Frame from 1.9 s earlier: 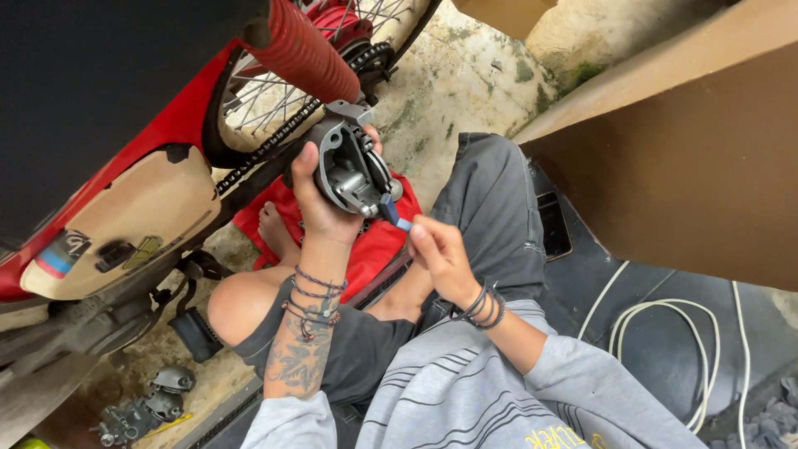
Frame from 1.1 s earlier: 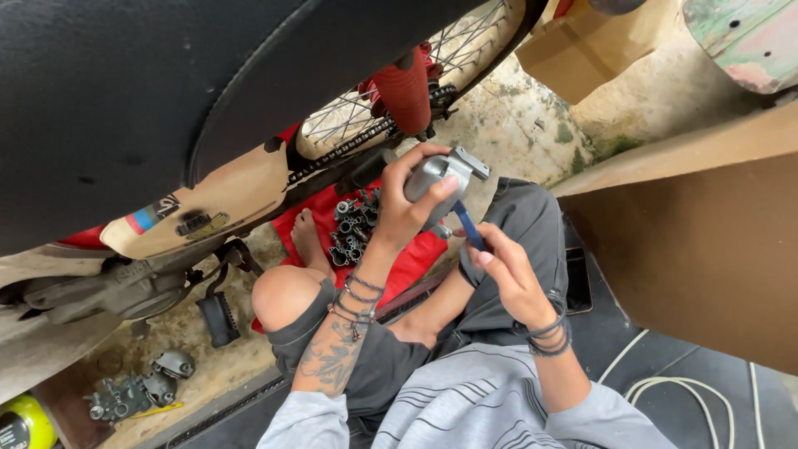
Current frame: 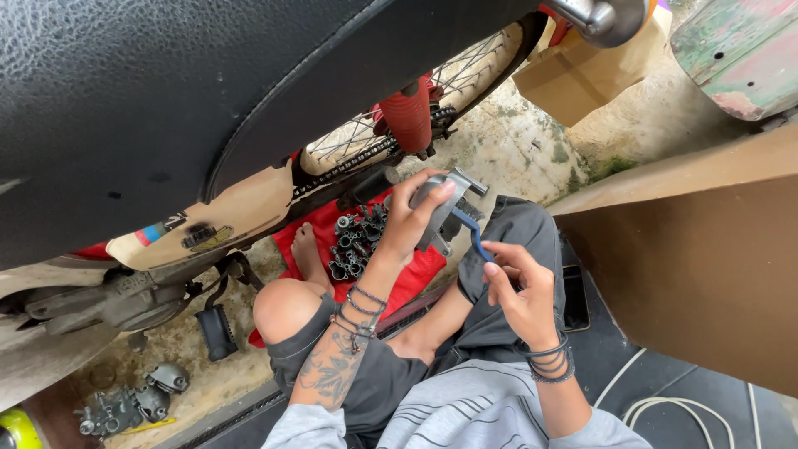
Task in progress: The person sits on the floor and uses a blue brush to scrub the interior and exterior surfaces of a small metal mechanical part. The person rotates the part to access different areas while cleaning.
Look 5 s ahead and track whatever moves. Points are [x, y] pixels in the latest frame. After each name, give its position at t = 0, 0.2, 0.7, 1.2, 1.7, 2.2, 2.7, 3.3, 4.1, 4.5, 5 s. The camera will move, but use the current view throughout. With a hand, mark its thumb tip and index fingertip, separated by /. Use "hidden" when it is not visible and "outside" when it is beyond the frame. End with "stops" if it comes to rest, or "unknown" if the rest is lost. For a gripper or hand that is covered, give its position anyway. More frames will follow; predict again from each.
grey metal mechanical part: [441, 207] [435, 206] [426, 201] [449, 219] [450, 224] [443, 215] [436, 211] [425, 201] [439, 189] stops
blue brush: [478, 238] [519, 227] [453, 250] [506, 221] [520, 218] [481, 248] [495, 242] [464, 244] [479, 199] [489, 190] [482, 191]
left hand: [458, 185]/[456, 177] [447, 179]/[447, 172] [439, 178]/[434, 162] [450, 194]/[462, 181] [444, 204]/[466, 163] [433, 189]/[457, 156] [420, 180]/[452, 157] [404, 163]/[438, 148] [423, 162]/[449, 160] [419, 148]/[445, 152] [417, 155]/[452, 161]
right hand: [491, 262]/[483, 245] [532, 254]/[524, 237] [461, 272]/[440, 290] [513, 220]/[518, 225] [514, 216]/[530, 227] [479, 247]/[498, 253] [504, 237]/[505, 256] [468, 246]/[473, 272] [486, 207]/[468, 236] [501, 200]/[507, 178] [490, 199]/[485, 177]

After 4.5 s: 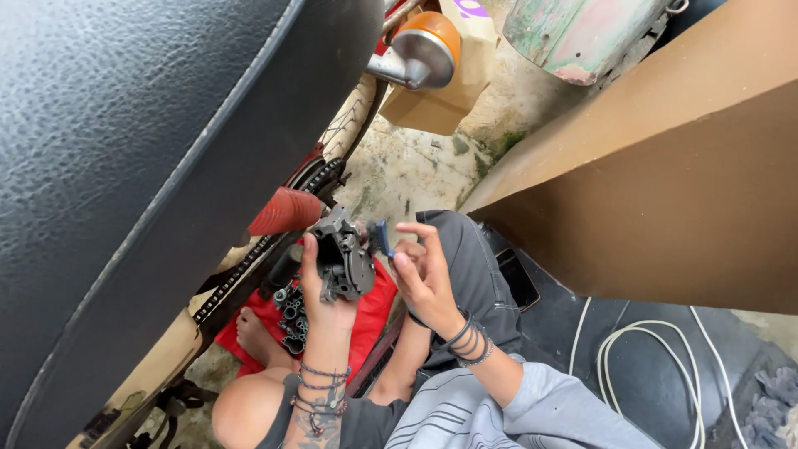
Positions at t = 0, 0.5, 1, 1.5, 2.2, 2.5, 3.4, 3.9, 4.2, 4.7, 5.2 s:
grey metal mechanical part: [340, 257] [339, 256] [334, 253] [316, 258] [324, 254] [333, 257] [334, 236] [352, 235] [353, 244] [327, 263] [315, 259]
blue brush: [387, 246] [377, 257] [372, 271] [358, 289] [367, 273] [372, 263] [379, 285] [408, 261] [410, 281] [420, 260] [383, 279]
left hand: [306, 229]/[336, 217] [306, 236]/[345, 225] [296, 228]/[342, 218] [276, 234]/[319, 224] [290, 231]/[330, 224] [300, 232]/[341, 226] [300, 229]/[334, 214] [327, 240]/[328, 214] [364, 263]/[324, 224] [357, 286]/[290, 253] [340, 276]/[291, 250]
right hand: [401, 252]/[398, 228] [388, 260]/[374, 243] [378, 275]/[367, 258] [365, 292]/[355, 277] [375, 269]/[363, 254] [382, 268]/[371, 254] [382, 297]/[367, 267] [416, 277]/[405, 277] [422, 289]/[414, 305] [433, 273]/[425, 289] [397, 288]/[397, 303]

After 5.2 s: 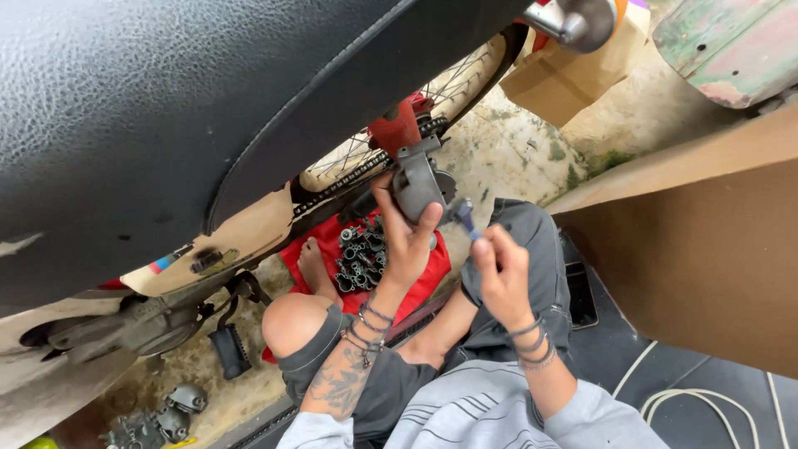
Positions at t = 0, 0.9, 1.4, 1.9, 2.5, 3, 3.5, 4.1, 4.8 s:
grey metal mechanical part: [419, 185] [422, 215] [454, 231] [450, 225] [456, 214] [462, 219] [465, 226] [457, 216] [447, 210]
blue brush: [470, 227] [444, 262] [466, 259] [472, 271] [486, 248] [488, 252] [495, 258] [486, 253] [480, 247]
left hand: [437, 207]/[400, 171] [393, 191]/[411, 178] [454, 221]/[447, 196] [446, 213]/[462, 196] [470, 201]/[462, 195] [476, 202]/[466, 203] [481, 209]/[473, 208] [474, 202]/[463, 198] [457, 197]/[452, 192]
right hand: [482, 238]/[475, 254] [454, 270]/[447, 291] [471, 262]/[462, 282] [478, 282]/[459, 280] [501, 263]/[486, 247] [498, 260]/[489, 244] [489, 256]/[485, 244] [494, 268]/[483, 257] [498, 256]/[492, 254]

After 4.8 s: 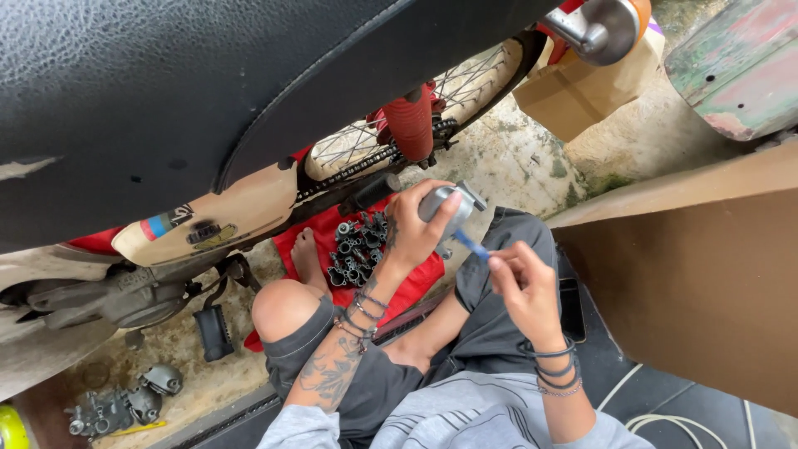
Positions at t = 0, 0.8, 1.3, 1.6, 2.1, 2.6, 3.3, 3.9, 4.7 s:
grey metal mechanical part: [449, 208] [454, 220] [456, 221] [454, 220] [451, 217] [430, 211] [431, 209] [427, 201] [430, 201]
blue brush: [478, 249] [483, 249] [476, 248] [489, 244] [482, 249] [468, 262] [460, 261] [460, 258] [462, 250]
left hand: [461, 197]/[456, 191] [461, 200]/[465, 203] [467, 204]/[471, 209] [464, 198]/[468, 206] [463, 196]/[467, 198] [440, 186]/[443, 187] [438, 185]/[441, 183] [432, 180]/[438, 180] [426, 175]/[434, 179]
right hand: [494, 260]/[489, 258] [492, 263]/[492, 250] [484, 255]/[480, 255] [505, 251]/[501, 248] [483, 254]/[481, 248] [476, 275]/[478, 265] [460, 270]/[465, 260] [462, 270]/[469, 264] [464, 263]/[472, 256]

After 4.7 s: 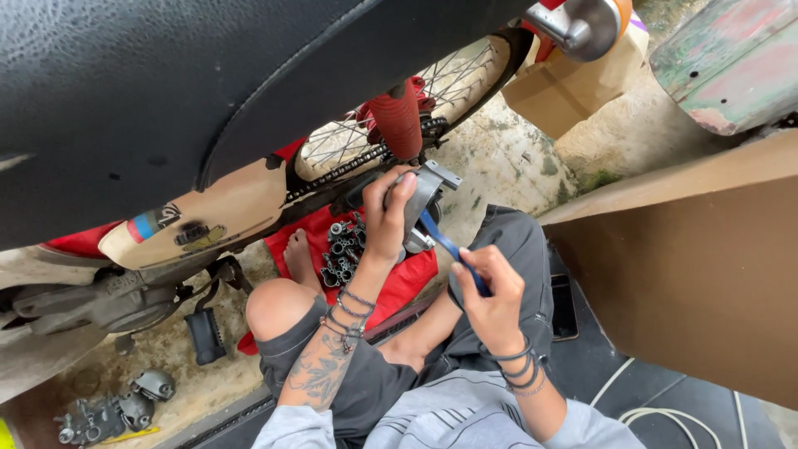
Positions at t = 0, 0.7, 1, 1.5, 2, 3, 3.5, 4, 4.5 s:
grey metal mechanical part: [419, 201] [390, 196] [406, 198] [432, 205] [446, 211] [449, 218] [452, 222] [438, 215] [440, 211]
blue brush: [451, 249] [424, 269] [464, 243] [471, 243] [471, 252] [486, 254] [492, 256] [494, 262] [459, 249]
left hand: [415, 175]/[423, 179] [358, 165]/[398, 167] [383, 162]/[407, 166] [435, 184]/[440, 192] [456, 194]/[453, 202] [459, 201]/[456, 207] [462, 201]/[459, 210] [442, 193]/[444, 205] [455, 200]/[445, 199]
right hand: [454, 262]/[461, 255] [437, 289]/[441, 284] [479, 263]/[470, 254] [478, 257]/[473, 251] [468, 251]/[463, 245] [491, 261]/[486, 256] [500, 266]/[494, 258] [509, 277]/[501, 269] [467, 253]/[463, 251]

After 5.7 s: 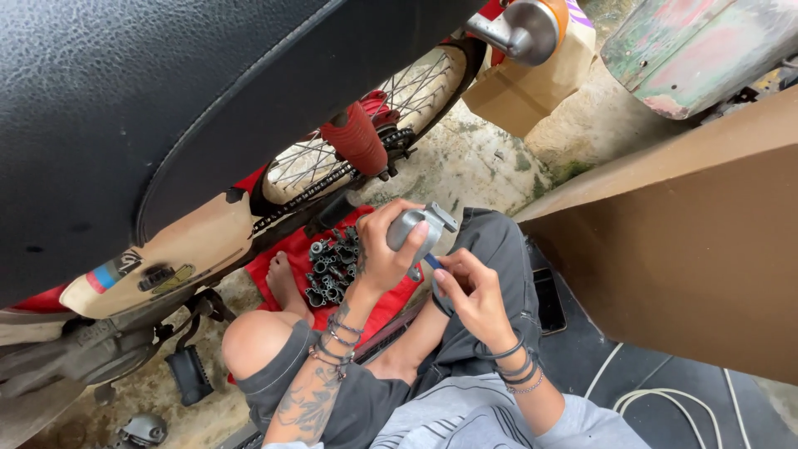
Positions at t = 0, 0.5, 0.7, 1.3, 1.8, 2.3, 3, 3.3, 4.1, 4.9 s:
grey metal mechanical part: [416, 233] [416, 230] [417, 232] [410, 227] [397, 220] [400, 226] [409, 235] [429, 252] [414, 265] [400, 275]
blue brush: [435, 264] [440, 257] [444, 262] [431, 263] [480, 259] [449, 244] [460, 244] [487, 268] [474, 262] [482, 247]
left hand: [426, 223]/[425, 215] [429, 225]/[424, 213] [432, 226]/[427, 213] [424, 220]/[417, 207] [392, 201]/[398, 202] [398, 205]/[405, 201] [414, 242]/[417, 214] [440, 253]/[436, 235] [415, 249]/[429, 252] [398, 257]/[421, 259]
right hand: [439, 270]/[433, 264] [446, 262]/[441, 259] [454, 267]/[446, 267] [441, 269]/[433, 268] [490, 267]/[482, 265] [467, 262]/[460, 252] [472, 251]/[474, 252] [502, 258]/[492, 279] [469, 256]/[481, 260] [472, 253]/[505, 243]

